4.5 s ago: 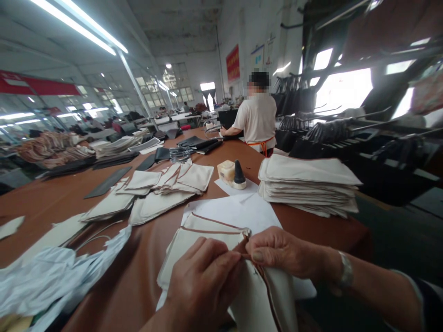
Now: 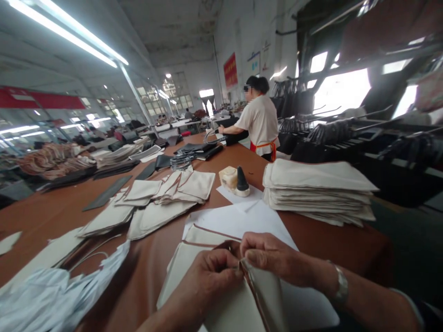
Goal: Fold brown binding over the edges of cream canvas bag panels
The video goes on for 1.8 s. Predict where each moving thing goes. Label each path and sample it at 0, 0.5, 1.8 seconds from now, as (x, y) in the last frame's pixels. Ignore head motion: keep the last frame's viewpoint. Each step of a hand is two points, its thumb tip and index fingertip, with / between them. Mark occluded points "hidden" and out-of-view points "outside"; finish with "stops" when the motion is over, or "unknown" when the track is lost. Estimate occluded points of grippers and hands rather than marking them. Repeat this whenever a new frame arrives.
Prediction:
cream canvas bag panel with brown binding: (251, 301) (257, 315) outside
left hand: (248, 271)/(239, 279) (246, 273)/(245, 287) (258, 300)/(243, 311)
right hand: (244, 260)/(249, 264) (248, 276)/(250, 275) (267, 269)/(261, 286)

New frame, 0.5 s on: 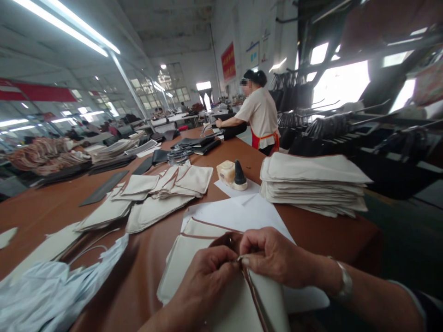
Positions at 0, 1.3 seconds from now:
cream canvas bag panel with brown binding: (252, 299) (261, 322)
left hand: (242, 261)/(241, 274) (252, 285)/(238, 296)
right hand: (244, 264)/(246, 263) (262, 256)/(256, 272)

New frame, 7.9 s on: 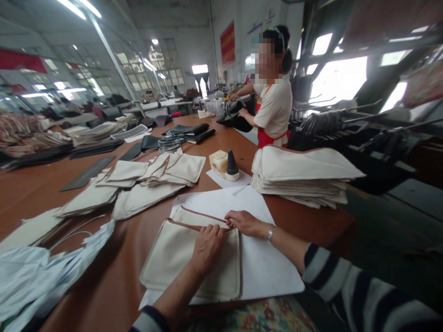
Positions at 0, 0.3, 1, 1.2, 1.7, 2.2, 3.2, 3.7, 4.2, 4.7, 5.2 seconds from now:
cream canvas bag panel with brown binding: (190, 261) (190, 262) (159, 300) (203, 329) (195, 320) (211, 324) (230, 328) outside outside outside outside
left hand: (223, 238)/(221, 236) (229, 236)/(226, 229) (145, 252)/(158, 247) (214, 256)/(211, 259) (199, 280)/(204, 269) (205, 261)/(202, 277) (224, 263)/(221, 279) (221, 281)/(222, 287) (224, 286)/(217, 296) (237, 286)/(225, 293) (217, 285)/(227, 282)
right hand: (224, 221)/(225, 223) (224, 223)/(224, 224) (214, 204)/(209, 202) (217, 215)/(193, 220) (213, 262)/(218, 267) (221, 246)/(222, 254) (223, 271)/(227, 268) (238, 291)/(221, 287) (237, 272)/(241, 294) (239, 276)/(236, 283) (239, 279)/(239, 293)

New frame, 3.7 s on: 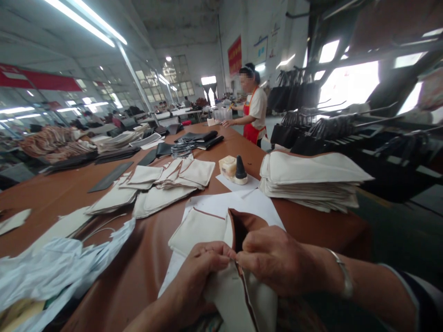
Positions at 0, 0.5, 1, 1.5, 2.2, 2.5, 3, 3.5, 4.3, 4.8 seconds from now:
cream canvas bag panel with brown binding: (244, 291) (254, 294) (260, 295) (259, 290) (264, 296) (263, 295) (267, 287) (270, 263) (228, 292) (240, 279)
left hand: (236, 262)/(237, 268) (239, 264)/(233, 275) (250, 265)/(239, 273) (232, 266)/(241, 263) (236, 268)/(242, 250) (246, 269)/(237, 281) (249, 266)/(244, 280) (247, 257)/(252, 253) unknown
right hand: (251, 270)/(236, 266) (250, 251)/(253, 274) (251, 254)/(249, 264) (251, 257)/(252, 273) (262, 267)/(256, 270) (265, 273)/(259, 275) (262, 262)/(269, 262) (243, 220)/(258, 233) (233, 253)/(237, 264) (247, 248)/(246, 251)

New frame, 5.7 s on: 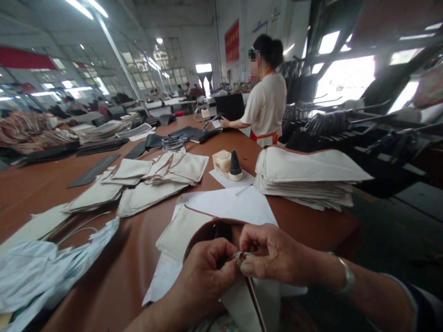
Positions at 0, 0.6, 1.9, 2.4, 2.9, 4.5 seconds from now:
cream canvas bag panel with brown binding: (251, 295) (248, 299) (251, 300) (255, 299) (255, 302) (256, 308)
left hand: (247, 261)/(237, 270) (242, 265)/(233, 276) (242, 266)/(237, 277) (238, 288)/(231, 281) (225, 278)/(228, 279) (242, 274)/(226, 298)
right hand: (241, 271)/(245, 258) (247, 261)/(246, 270) (250, 266)/(253, 271) (250, 270)/(252, 274) (248, 269)/(241, 272) (253, 277)/(249, 285)

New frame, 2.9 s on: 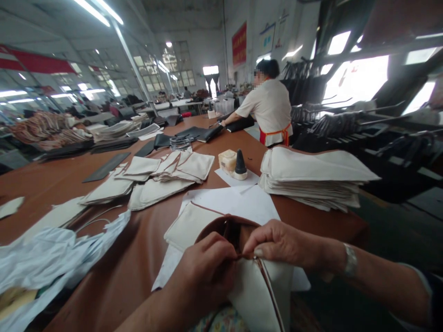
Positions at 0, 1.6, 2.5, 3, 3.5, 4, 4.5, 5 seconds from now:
cream canvas bag panel with brown binding: (259, 288) (260, 292) (319, 142) (313, 163) stops
cream canvas bag panel with brown binding: (190, 226) (190, 226) (190, 226) (190, 226) (190, 226) (206, 240) (207, 251) (208, 278)
left hand: (232, 262)/(234, 264) (248, 258)/(232, 280) unknown
right hand: (254, 255)/(247, 259) (258, 261)/(254, 269) (353, 129)/(352, 131) (296, 184)/(292, 176) (237, 223)/(240, 219) (234, 221)/(232, 214) (225, 222)/(223, 217) (225, 239)/(222, 238)

